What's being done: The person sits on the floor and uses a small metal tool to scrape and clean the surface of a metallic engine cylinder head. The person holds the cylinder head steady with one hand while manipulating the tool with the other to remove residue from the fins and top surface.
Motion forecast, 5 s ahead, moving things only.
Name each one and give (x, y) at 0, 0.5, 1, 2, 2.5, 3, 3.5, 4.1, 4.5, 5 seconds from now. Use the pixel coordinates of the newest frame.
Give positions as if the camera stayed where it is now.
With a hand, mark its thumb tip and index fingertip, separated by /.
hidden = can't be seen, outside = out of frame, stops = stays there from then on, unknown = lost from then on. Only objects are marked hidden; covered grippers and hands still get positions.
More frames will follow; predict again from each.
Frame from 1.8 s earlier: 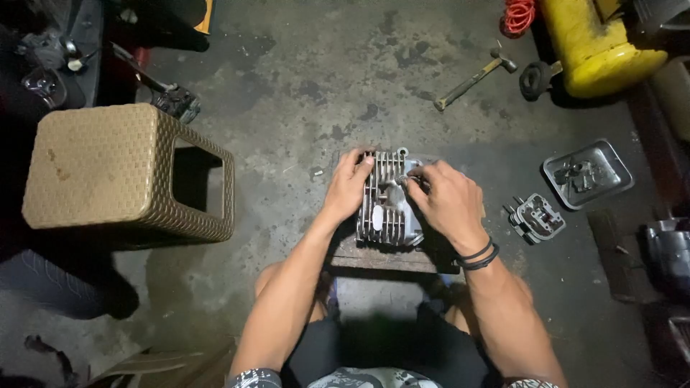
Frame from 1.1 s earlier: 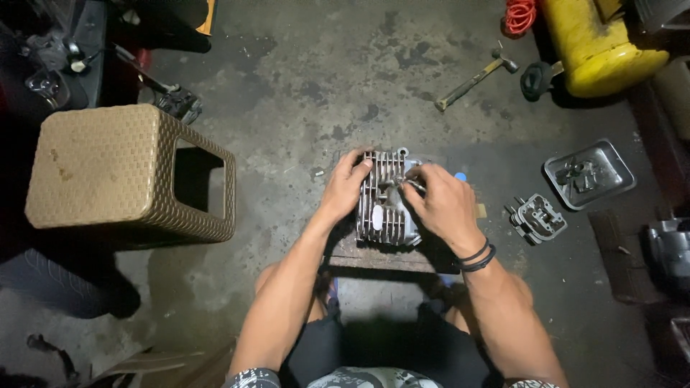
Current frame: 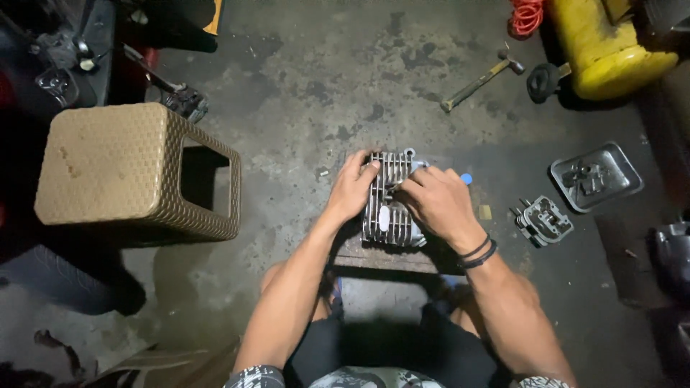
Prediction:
small metal scraping tool: (395, 190) (395, 189) (393, 187) (446, 185) (444, 177) (444, 177) (459, 197) (393, 198) stops
right hand: (402, 194)/(406, 192) (402, 189)/(411, 188) (397, 195)/(399, 188) (456, 194)/(460, 184) (445, 190)/(453, 181) (447, 209)/(452, 202) (461, 206)/(463, 202) (400, 203)/(398, 196) (396, 200)/(398, 195) (400, 197)/(399, 195)

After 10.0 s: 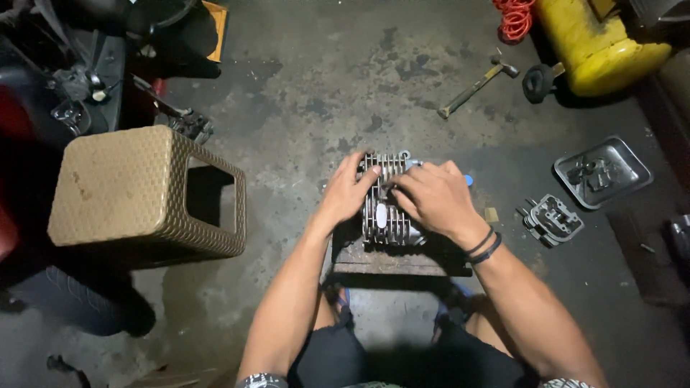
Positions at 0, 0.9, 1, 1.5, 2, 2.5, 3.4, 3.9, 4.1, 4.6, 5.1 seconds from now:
left hand: (380, 170)/(369, 156) (378, 168)/(367, 152) (377, 168)/(368, 153) (376, 167)/(365, 153) (373, 164)/(364, 150) (369, 162)/(361, 147) (372, 163)/(362, 148) (372, 164)/(363, 150) (373, 163)/(364, 149) (371, 160)/(361, 144) (371, 160)/(360, 142)

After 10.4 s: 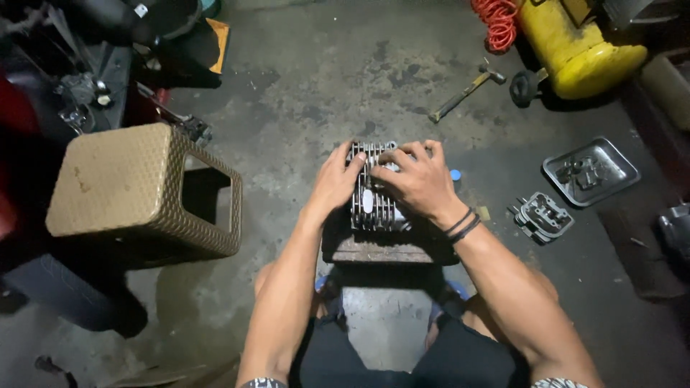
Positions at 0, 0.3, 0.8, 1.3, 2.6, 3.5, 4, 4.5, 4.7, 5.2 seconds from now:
right hand: (377, 175)/(376, 168) (377, 177)/(378, 172) (381, 174)/(379, 167) (378, 179)/(382, 171) (379, 180)/(383, 172) (384, 175)/(390, 168) (384, 169)/(391, 163) (382, 172)/(395, 170) (384, 177)/(395, 173) (381, 182)/(385, 176)

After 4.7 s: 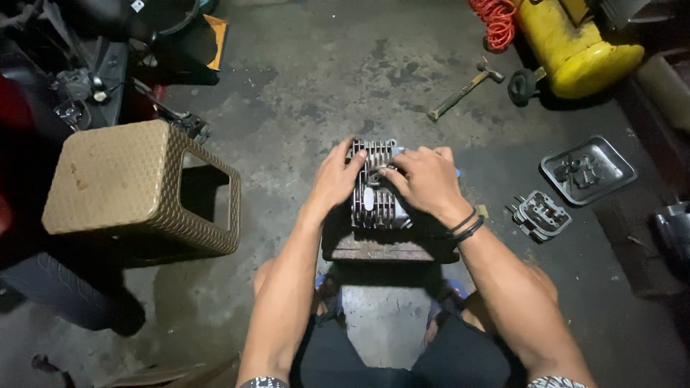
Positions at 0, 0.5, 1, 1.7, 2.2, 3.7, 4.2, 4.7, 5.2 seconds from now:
small metal scraping tool: (382, 168) (378, 172) (380, 175) (377, 173) (377, 174) (394, 176) (425, 160) (395, 164) (387, 171)
right hand: (385, 173)/(395, 170) (382, 179)/(386, 172) (385, 182)/(387, 175) (381, 178)/(384, 172) (381, 180)/(383, 171) (400, 178)/(399, 171) (427, 167)/(429, 158) (404, 167)/(404, 160) (389, 173)/(392, 169)

